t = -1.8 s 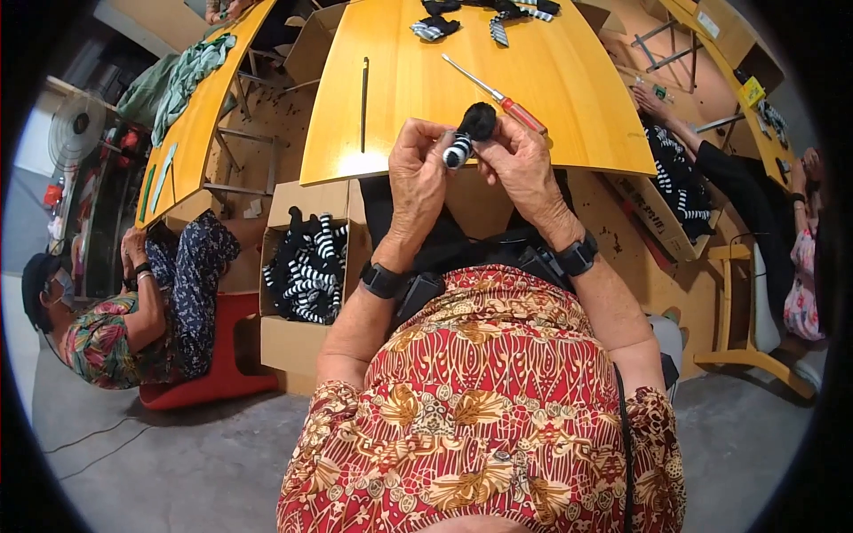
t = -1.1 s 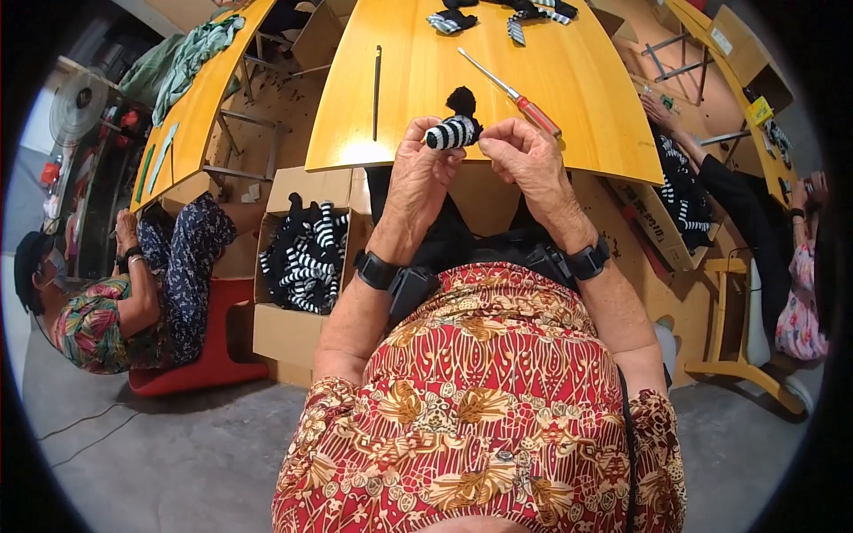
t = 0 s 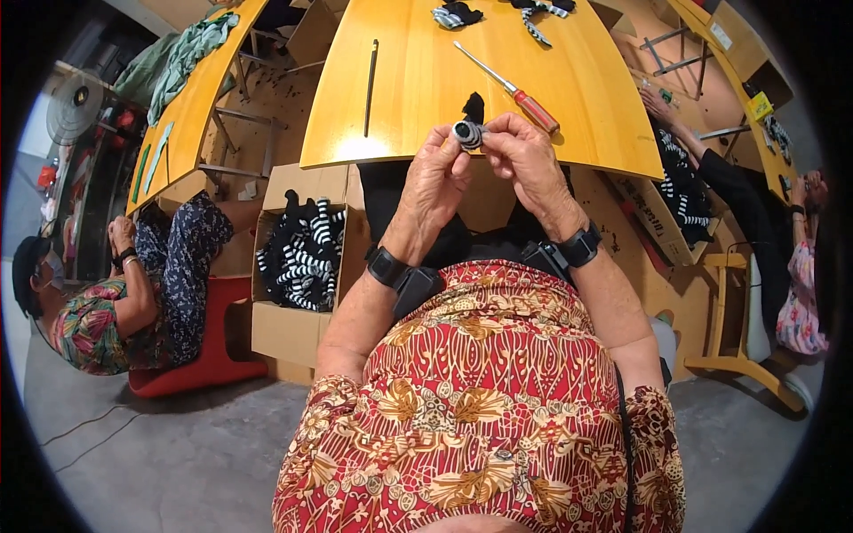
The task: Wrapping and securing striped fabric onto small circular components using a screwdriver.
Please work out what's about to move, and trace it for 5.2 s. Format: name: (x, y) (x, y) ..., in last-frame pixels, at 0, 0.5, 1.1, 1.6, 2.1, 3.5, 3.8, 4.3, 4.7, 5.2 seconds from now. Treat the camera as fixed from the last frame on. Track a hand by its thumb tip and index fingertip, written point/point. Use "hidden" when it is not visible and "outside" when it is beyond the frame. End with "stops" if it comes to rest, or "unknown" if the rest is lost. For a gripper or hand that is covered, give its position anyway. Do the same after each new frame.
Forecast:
black-and-white striped fabric leg with black boot: (469, 129) (465, 133) (471, 146) (469, 142) (476, 145) (464, 138) (462, 138) (455, 143) (483, 139) (474, 134)
right hand: (486, 135)/(487, 136) (494, 134)/(492, 126) (484, 146)/(488, 140) (482, 144)/(478, 142) (491, 140)/(488, 137) (481, 138)/(482, 137) (480, 140)/(476, 136) (480, 150)/(471, 149) (488, 131)/(487, 132) (487, 128)/(484, 128)

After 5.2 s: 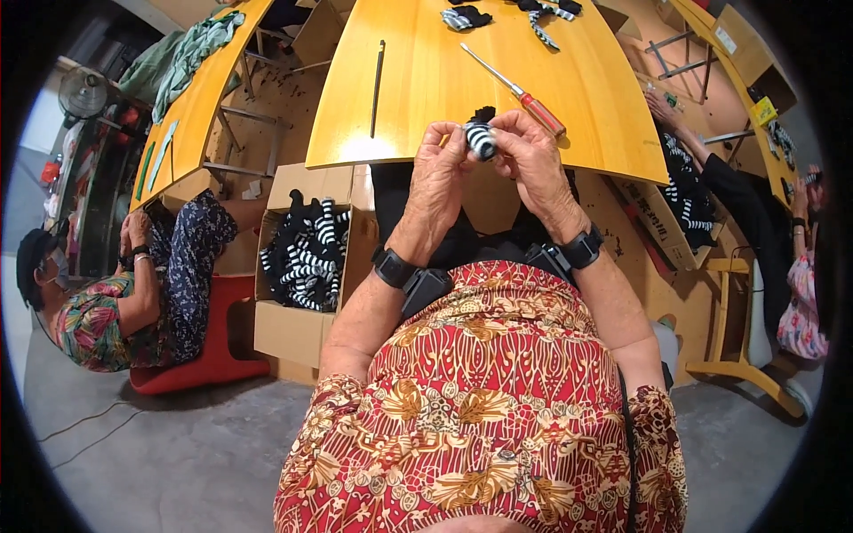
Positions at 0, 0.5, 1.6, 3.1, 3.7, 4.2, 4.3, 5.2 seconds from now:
black-and-white striped fabric leg with black boot: (480, 136) (467, 144) (485, 152) (473, 154) (468, 151) (476, 170) (471, 167) (473, 150)
left hand: (457, 129)/(459, 128) (460, 138)/(457, 136) (468, 152)/(466, 148) (459, 138)/(458, 136) (448, 134)/(449, 135) (467, 165)/(461, 142) (456, 155)/(451, 135) (449, 135)/(447, 126)
right hand: (493, 131)/(490, 130) (486, 143)/(484, 142) (489, 138)/(492, 138) (489, 145)/(486, 143) (485, 144)/(490, 144) (482, 149)/(480, 147) (481, 153)/(479, 153) (483, 144)/(485, 143)

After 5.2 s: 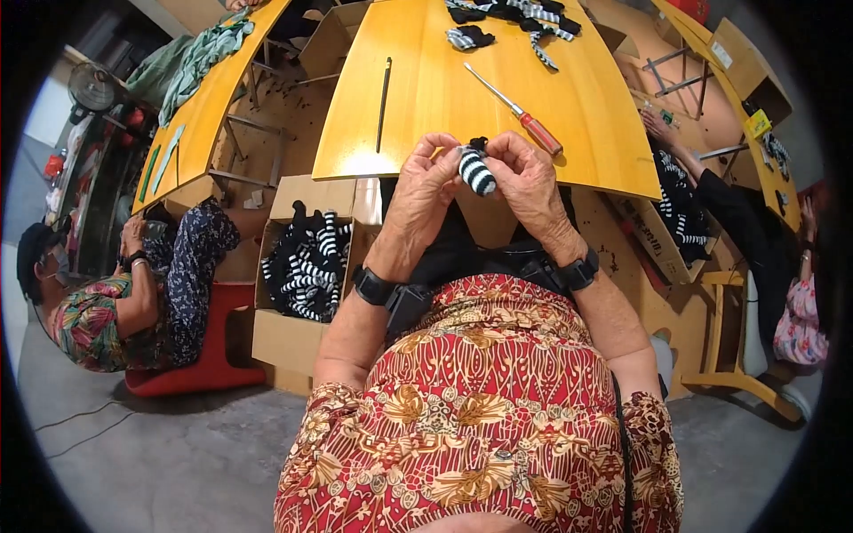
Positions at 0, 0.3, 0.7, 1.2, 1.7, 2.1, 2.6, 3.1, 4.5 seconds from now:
black-and-white striped fabric leg with black boot: (475, 167) (483, 173) (475, 169) (450, 157) (446, 163) (449, 151) (423, 104) (434, 94) (436, 33)
red-handled screwdriver: (516, 111) (516, 111) (516, 111) (516, 111) (516, 111) (519, 118) (540, 188) (537, 187) (526, 147)
left hand: (452, 152)/(450, 143) (471, 168)/(466, 164) (483, 184)/(480, 153) (441, 132)/(441, 130) (437, 136)/(443, 142) (428, 122)/(440, 123) (389, 80)/(410, 80) (402, 64)/(422, 62) (446, 21)/(464, 20)
right hand: (484, 161)/(486, 160) (486, 156)/(487, 157) (484, 163)/(483, 165) (475, 167)/(477, 153) (498, 147)/(496, 135) (530, 136)/(531, 120) (568, 228)/(563, 193) (566, 227)/(562, 195) (546, 186)/(545, 152)

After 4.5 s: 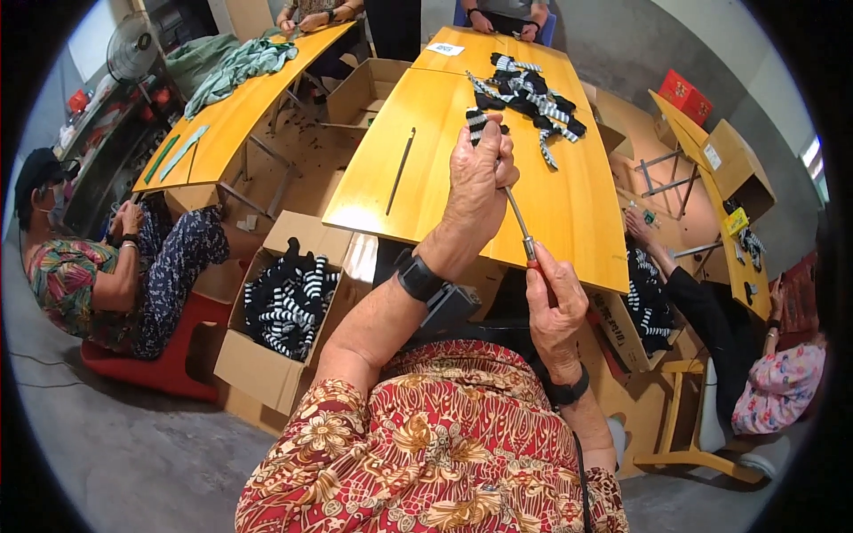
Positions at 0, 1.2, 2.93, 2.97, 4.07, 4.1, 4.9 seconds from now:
black-and-white striped fabric leg with black boot: (478, 127) (480, 148) (499, 127) (501, 129) (484, 184) (477, 179) (439, 186)
red-handled screwdriver: (525, 237) (533, 246) (535, 218) (538, 218) (532, 251) (526, 246) (521, 264)
left hand: (490, 120)/(502, 120) (474, 114)/(487, 118) (508, 129)/(533, 136) (497, 125)/(525, 131) (465, 133)/(492, 136) (453, 129)/(479, 131) (419, 148)/(441, 150)
right hand: (535, 272)/(540, 244) (543, 280)/(545, 253) (534, 244)/(541, 217) (538, 248)/(545, 220) (525, 262)/(531, 238) (523, 267)/(528, 242) (537, 292)/(535, 272)

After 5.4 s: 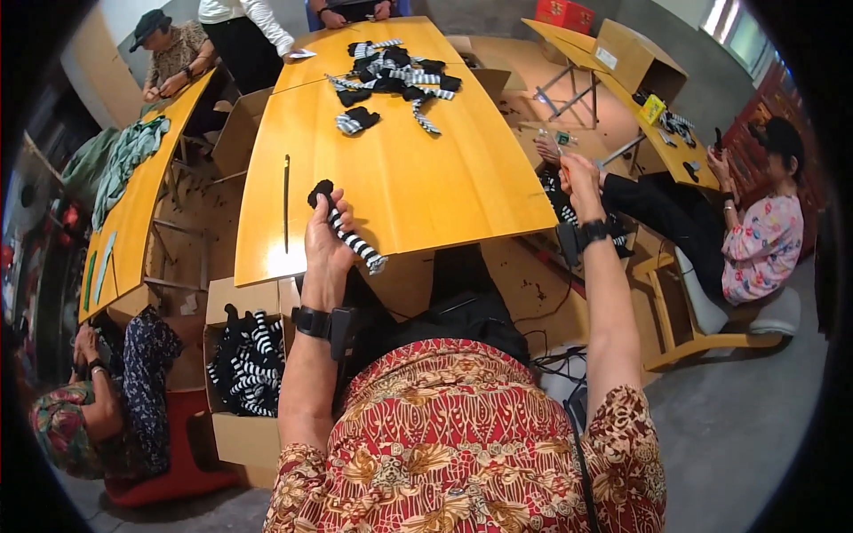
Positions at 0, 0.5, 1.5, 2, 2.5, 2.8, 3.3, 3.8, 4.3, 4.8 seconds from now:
black-and-white striped fabric leg with black boot: (343, 232) (334, 251) (343, 253) (301, 246) (323, 239) (334, 228) (329, 214) (366, 226) (381, 229) (379, 236)
red-handled screwdriver: (561, 155) (547, 145) (421, 220) (459, 283) (442, 290) (434, 277) (421, 268) (437, 272) (452, 280) (444, 288)
left hand: (317, 194)/(337, 193) (309, 217)/(329, 215) (327, 217)/(352, 205) (259, 228)/(275, 209) (279, 218)/(301, 200) (289, 209)/(312, 190) (311, 193)/(309, 176) (367, 214)/(370, 190) (341, 211)/(348, 209) (328, 209)/(340, 208)
right hand: (563, 156)/(564, 160) (548, 153)/(549, 158) (447, 241)/(440, 220) (492, 307)/(478, 282) (472, 312)/(459, 287) (462, 299)/(448, 274) (448, 294)/(434, 265) (440, 276)/(421, 242) (455, 282)/(437, 253) (450, 286)/(435, 259)

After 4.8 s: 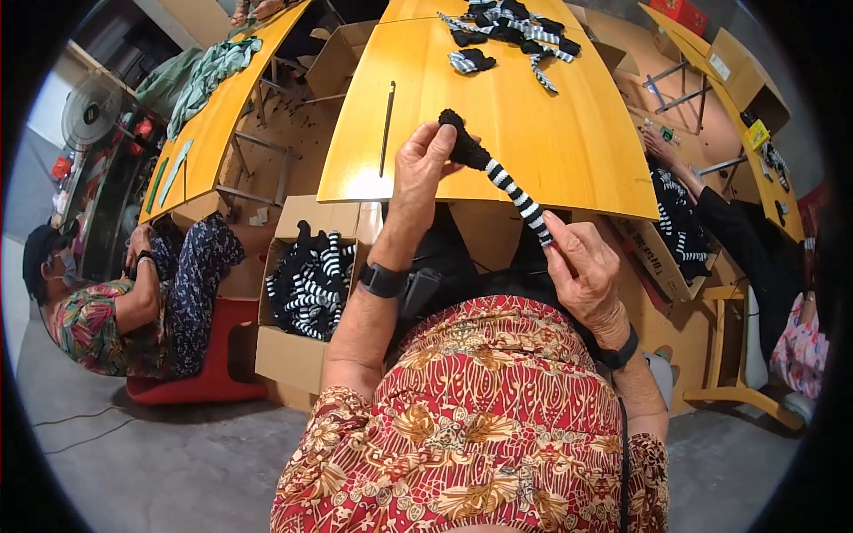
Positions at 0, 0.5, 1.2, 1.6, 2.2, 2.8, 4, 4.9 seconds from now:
black-and-white striped fabric leg with black boot: (496, 172) (501, 157) (504, 154) (503, 197) (505, 199) (516, 192) (508, 192) (484, 175)
red-handled screwdriver: (552, 247) (539, 233) (558, 223) (574, 250) (582, 270) (580, 272) (577, 270) (558, 253)
left hand: (449, 129)/(461, 132) (466, 124)/(469, 130) (456, 131)/(456, 122) (447, 162)/(458, 144) (457, 167)/(461, 162) (477, 175)/(479, 169) (467, 173)/(473, 163) (435, 149)/(434, 138)
right hand: (557, 247)/(552, 214) (545, 240)/(541, 200) (556, 229)/(553, 192) (570, 262)/(560, 234) (588, 274)/(570, 245) (588, 271)/(568, 242) (584, 268)/(562, 239) (563, 265)/(556, 231)

